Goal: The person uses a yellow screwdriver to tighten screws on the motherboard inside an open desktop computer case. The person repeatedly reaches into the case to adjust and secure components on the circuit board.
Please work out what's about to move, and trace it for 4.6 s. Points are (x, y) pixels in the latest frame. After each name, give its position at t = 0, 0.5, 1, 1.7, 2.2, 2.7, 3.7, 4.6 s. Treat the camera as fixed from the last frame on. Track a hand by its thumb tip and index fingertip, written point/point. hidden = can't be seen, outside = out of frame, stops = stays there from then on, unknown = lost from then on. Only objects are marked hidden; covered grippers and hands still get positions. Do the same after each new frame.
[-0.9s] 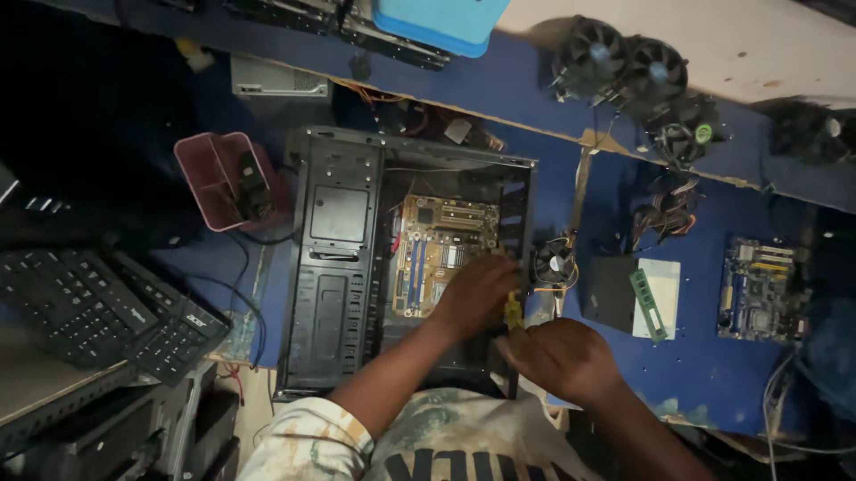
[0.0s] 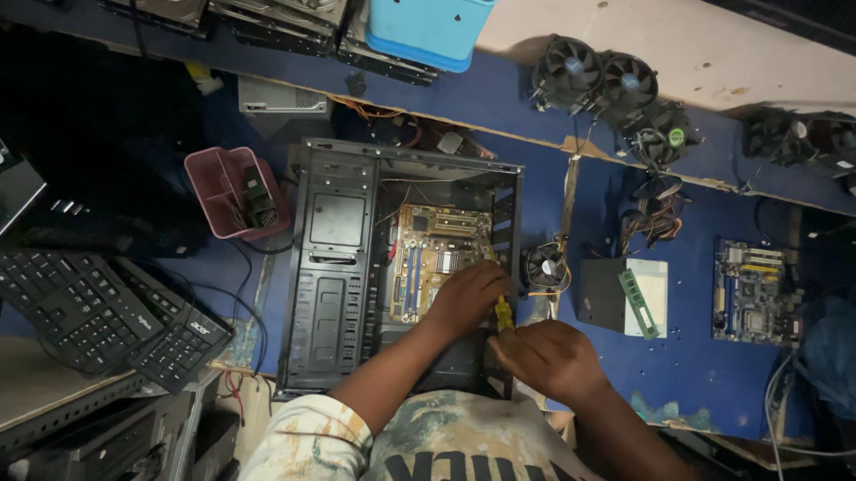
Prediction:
yellow screwdriver: (503, 313) (511, 263) (514, 220) (513, 223) (514, 226) (517, 227) (521, 227) (510, 232)
left hand: (494, 299)/(508, 286) (498, 256)/(511, 245) (498, 227)/(512, 216) (500, 226)/(508, 216) (496, 228)/(510, 218) (498, 229)/(512, 217) (497, 228)/(512, 216) (498, 226)/(500, 215)
right hand: (498, 345)/(503, 339) (513, 289)/(511, 258) (502, 228)/(522, 219) (505, 231)/(525, 224) (505, 231)/(525, 224) (507, 232)/(526, 225) (509, 231)/(530, 226) (518, 241)/(525, 230)

